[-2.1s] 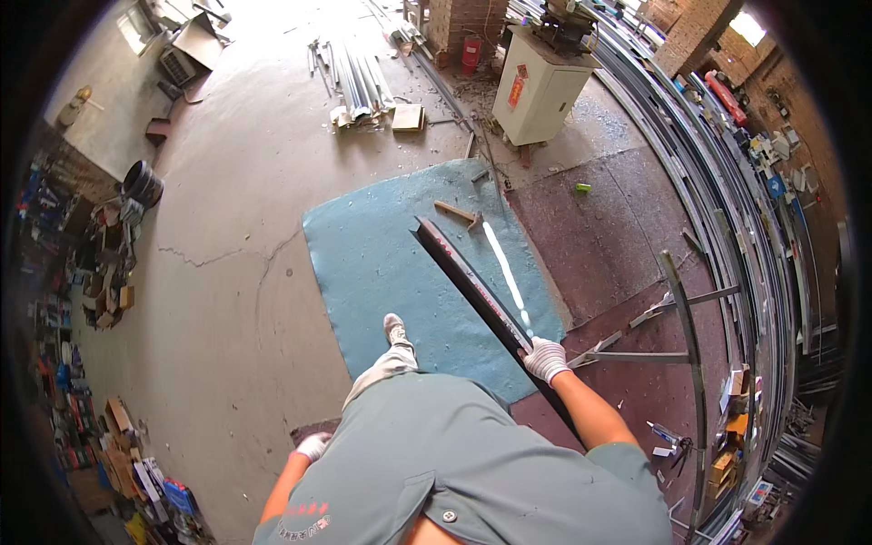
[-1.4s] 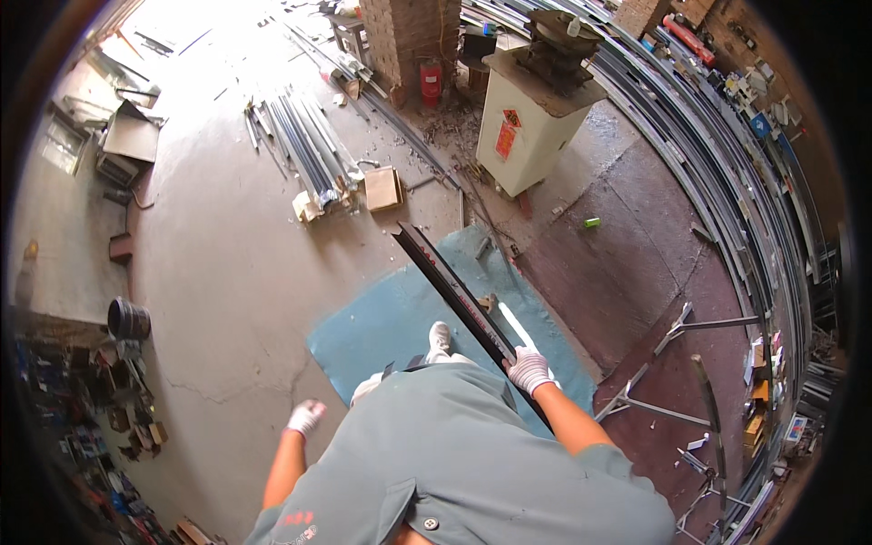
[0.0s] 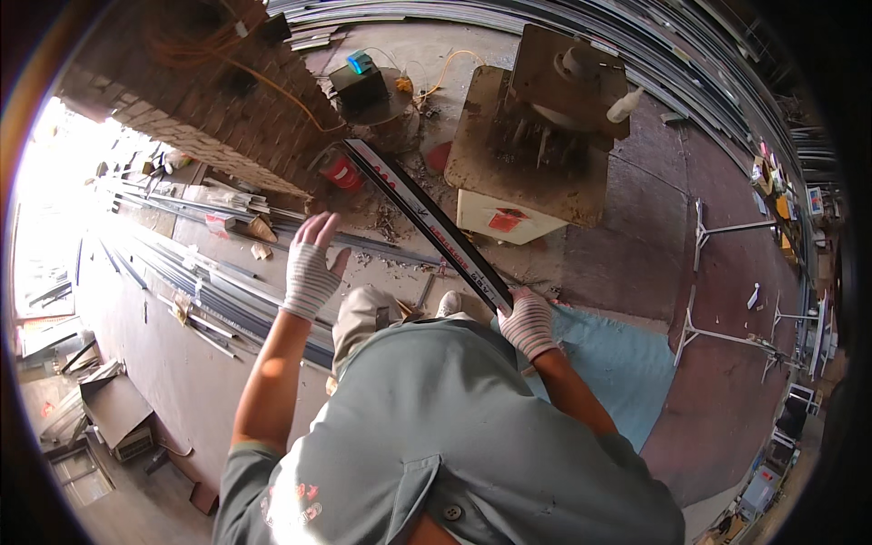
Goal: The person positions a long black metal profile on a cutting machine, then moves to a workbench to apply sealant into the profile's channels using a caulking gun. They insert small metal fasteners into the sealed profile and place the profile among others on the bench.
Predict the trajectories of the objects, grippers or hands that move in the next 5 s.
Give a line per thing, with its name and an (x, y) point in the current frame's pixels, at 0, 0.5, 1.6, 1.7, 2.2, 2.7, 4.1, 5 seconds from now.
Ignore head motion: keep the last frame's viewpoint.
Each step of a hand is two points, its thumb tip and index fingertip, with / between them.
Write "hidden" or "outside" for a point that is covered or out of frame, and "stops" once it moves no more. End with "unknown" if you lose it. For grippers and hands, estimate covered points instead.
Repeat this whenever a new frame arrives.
long black metal profile: (496, 294) (481, 216) (486, 196) (487, 198) (489, 197) (492, 200) (490, 184) (491, 185)
left hand: (346, 251)/(338, 214) (417, 113)/(441, 90) (487, 81)/(509, 73) (490, 83)/(514, 75) (504, 94)/(534, 82) (509, 94)/(550, 77) (506, 94)/(554, 64) (505, 95)/(553, 66)
right hand: (501, 308)/(511, 295) (489, 265)/(506, 252) (471, 228)/(492, 237) (472, 230)/(492, 240) (475, 240)/(492, 252) (478, 232)/(497, 249) (467, 246)/(489, 251) (466, 241)/(489, 251)

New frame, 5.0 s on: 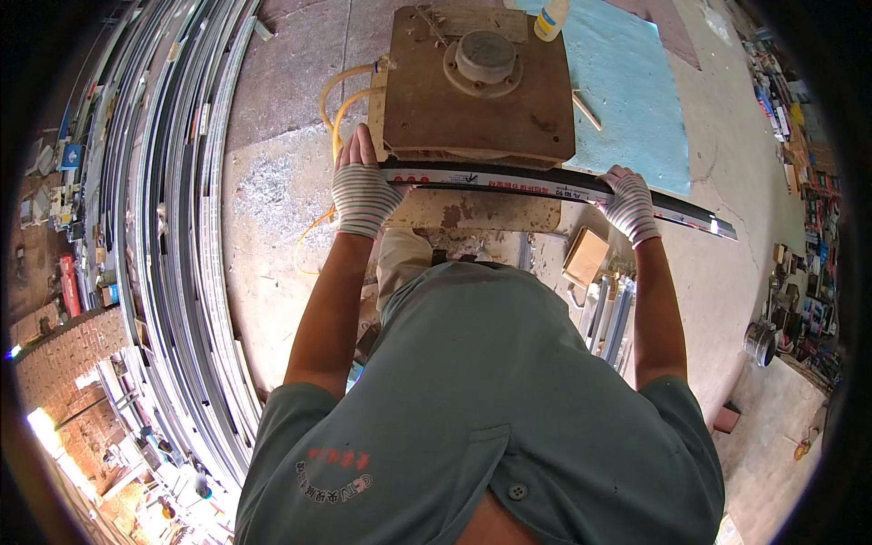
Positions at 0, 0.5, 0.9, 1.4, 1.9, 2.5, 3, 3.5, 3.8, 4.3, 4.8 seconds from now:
long black metal profile: (561, 185) (561, 185) (562, 185) (561, 185) (565, 184) (555, 182) (575, 186) (571, 185) (577, 193) (493, 233) (392, 203)
left hand: (408, 184)/(361, 126) (407, 184)/(360, 125) (406, 184)/(360, 125) (407, 183)/(361, 126) (412, 184)/(363, 128) (421, 180)/(373, 128) (414, 176)/(370, 125) (413, 176)/(368, 127) (409, 182)/(368, 136) (463, 247)/(451, 210) (346, 215)/(329, 195)
right hand: (598, 203)/(601, 180) (597, 202)/(602, 181) (598, 202)/(600, 182) (597, 202)/(601, 181) (595, 199)/(602, 179) (597, 192)/(607, 176) (592, 192)/(603, 175) (587, 194)/(599, 180) (578, 200)/(595, 186) (502, 244)/(514, 222) (583, 224)/(593, 203)

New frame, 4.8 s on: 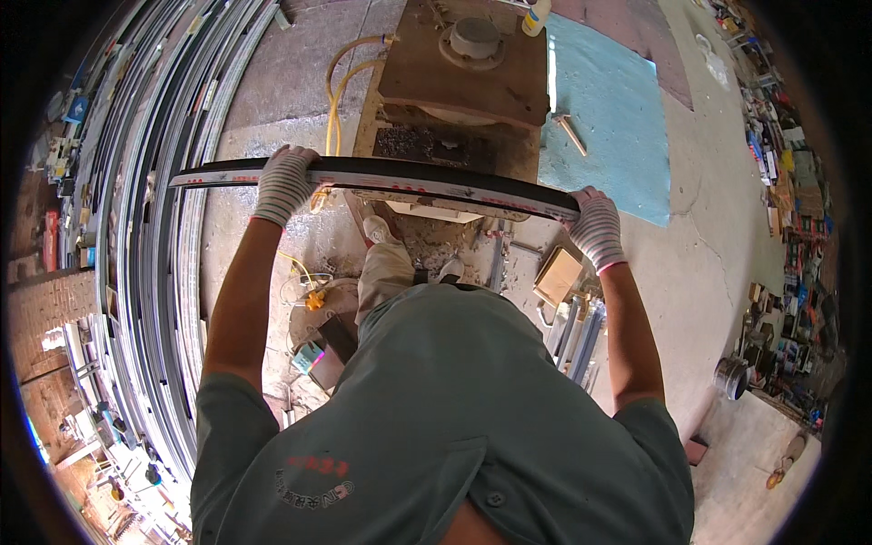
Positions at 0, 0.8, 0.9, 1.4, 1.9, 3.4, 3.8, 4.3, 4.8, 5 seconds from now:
long black metal profile: (375, 174) (367, 148) (370, 148) (372, 148) stops
left hand: (329, 182)/(317, 162) (324, 156)/(312, 136) (326, 155)/(312, 135) (325, 156)/(313, 137) (325, 158)/(313, 137) (328, 158)/(312, 141) (327, 159)/(312, 141) (326, 157)/(310, 139) stops
right hand: (556, 218)/(567, 199) (546, 194)/(554, 172) (547, 193)/(555, 171) (546, 193)/(555, 173) (547, 198)/(555, 175) (546, 199)/(553, 176) (545, 198)/(553, 176) (544, 196)/(552, 173) (540, 192)/(551, 173) (538, 190)/(551, 173)

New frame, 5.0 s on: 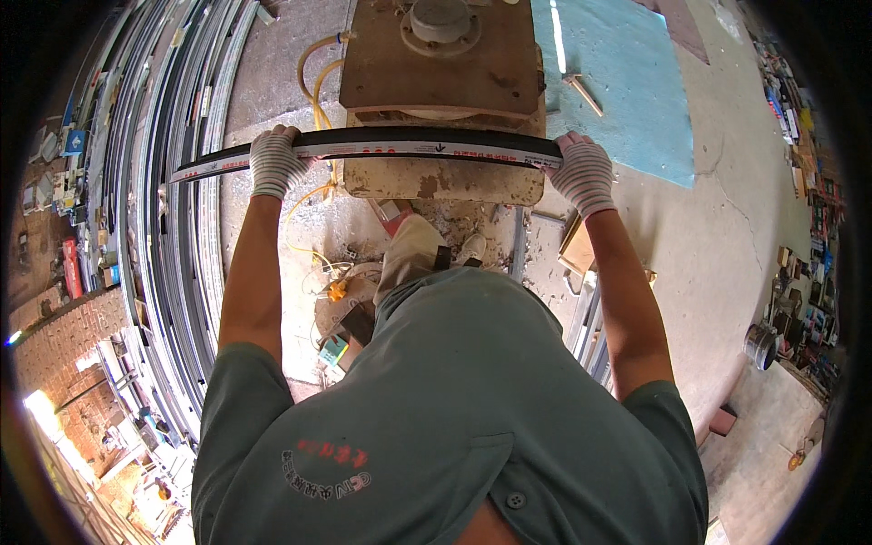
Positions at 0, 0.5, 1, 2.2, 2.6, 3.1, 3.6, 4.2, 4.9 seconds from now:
long black metal profile: (368, 142) (369, 141) (362, 142) (378, 187) (488, 181) (672, 164) (693, 73) (712, 7) outside
left hand: (316, 157)/(296, 139) (323, 153)/(298, 130) (275, 141)/(278, 158) (269, 176)/(280, 172) (267, 180)/(295, 140) (702, 190)/(691, 165) (730, 94)/(723, 93) (723, 18)/(723, 23) unknown
right hand: (547, 169)/(560, 148) (546, 168)/(564, 149) (547, 167)/(566, 148) (577, 224)/(584, 198) (648, 234)/(665, 217) (731, 222)/(749, 221) (746, 164)/(761, 154) (773, 97)/(776, 99) (725, 18)/(725, 17)

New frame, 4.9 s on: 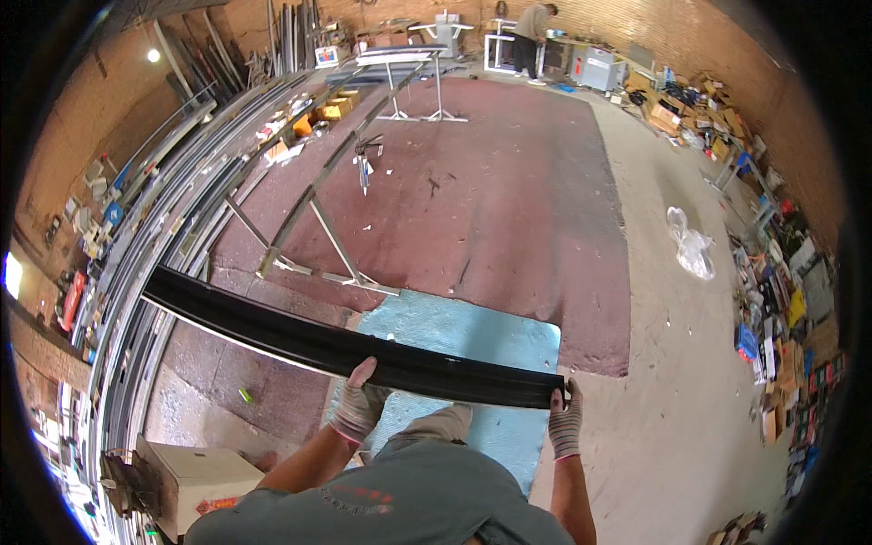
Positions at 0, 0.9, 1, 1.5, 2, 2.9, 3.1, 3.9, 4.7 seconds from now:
long black metal profile: (365, 358) (467, 115) (467, 99) (452, 72) (454, 50) (447, 29) (468, 17) (457, 21) (431, 32)
left hand: (372, 361)/(386, 349) (466, 132)/(463, 133) (464, 118)/(460, 118) (453, 89)/(452, 92) (457, 64)/(455, 67) (458, 25)/(456, 27) (473, 16)/(472, 17) (473, 28)/(473, 29) (430, 54)/(420, 56)
right hand: (556, 392)/(570, 380) (552, 203)/(557, 205) (547, 180)/(552, 182) (527, 132)/(532, 135) (518, 102)/(521, 103) (509, 63)/(510, 61) (507, 66)/(508, 65) (497, 31)/(497, 25) (437, 46)/(438, 50)

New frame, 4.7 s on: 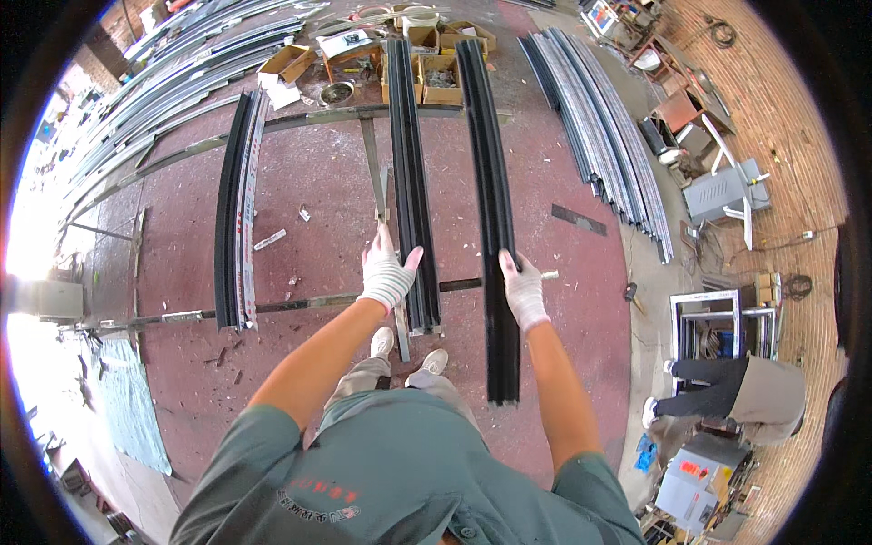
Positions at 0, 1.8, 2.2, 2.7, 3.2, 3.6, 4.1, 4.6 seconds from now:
long black metal profile: (496, 211) (421, 211) (419, 188) (422, 169) (386, 159) stops
long black metal profile: (243, 204) (243, 204) (243, 204) (243, 204) (243, 204) (252, 205) (234, 185) (308, 196)
left hand: (419, 252)/(384, 224) (415, 324)/(381, 281) (429, 335)/(394, 285) (433, 329)/(399, 280) (238, 242)/(216, 231) (235, 229)/(237, 237) (223, 212)/(229, 208) (268, 243)/(277, 245)
right hand: (502, 253)/(505, 255) (424, 203)/(440, 199) (436, 206)/(441, 203) (443, 205)/(453, 198) (347, 218)/(362, 199) (320, 241)/(331, 222) (268, 210)/(279, 195) (312, 184)/(321, 187)

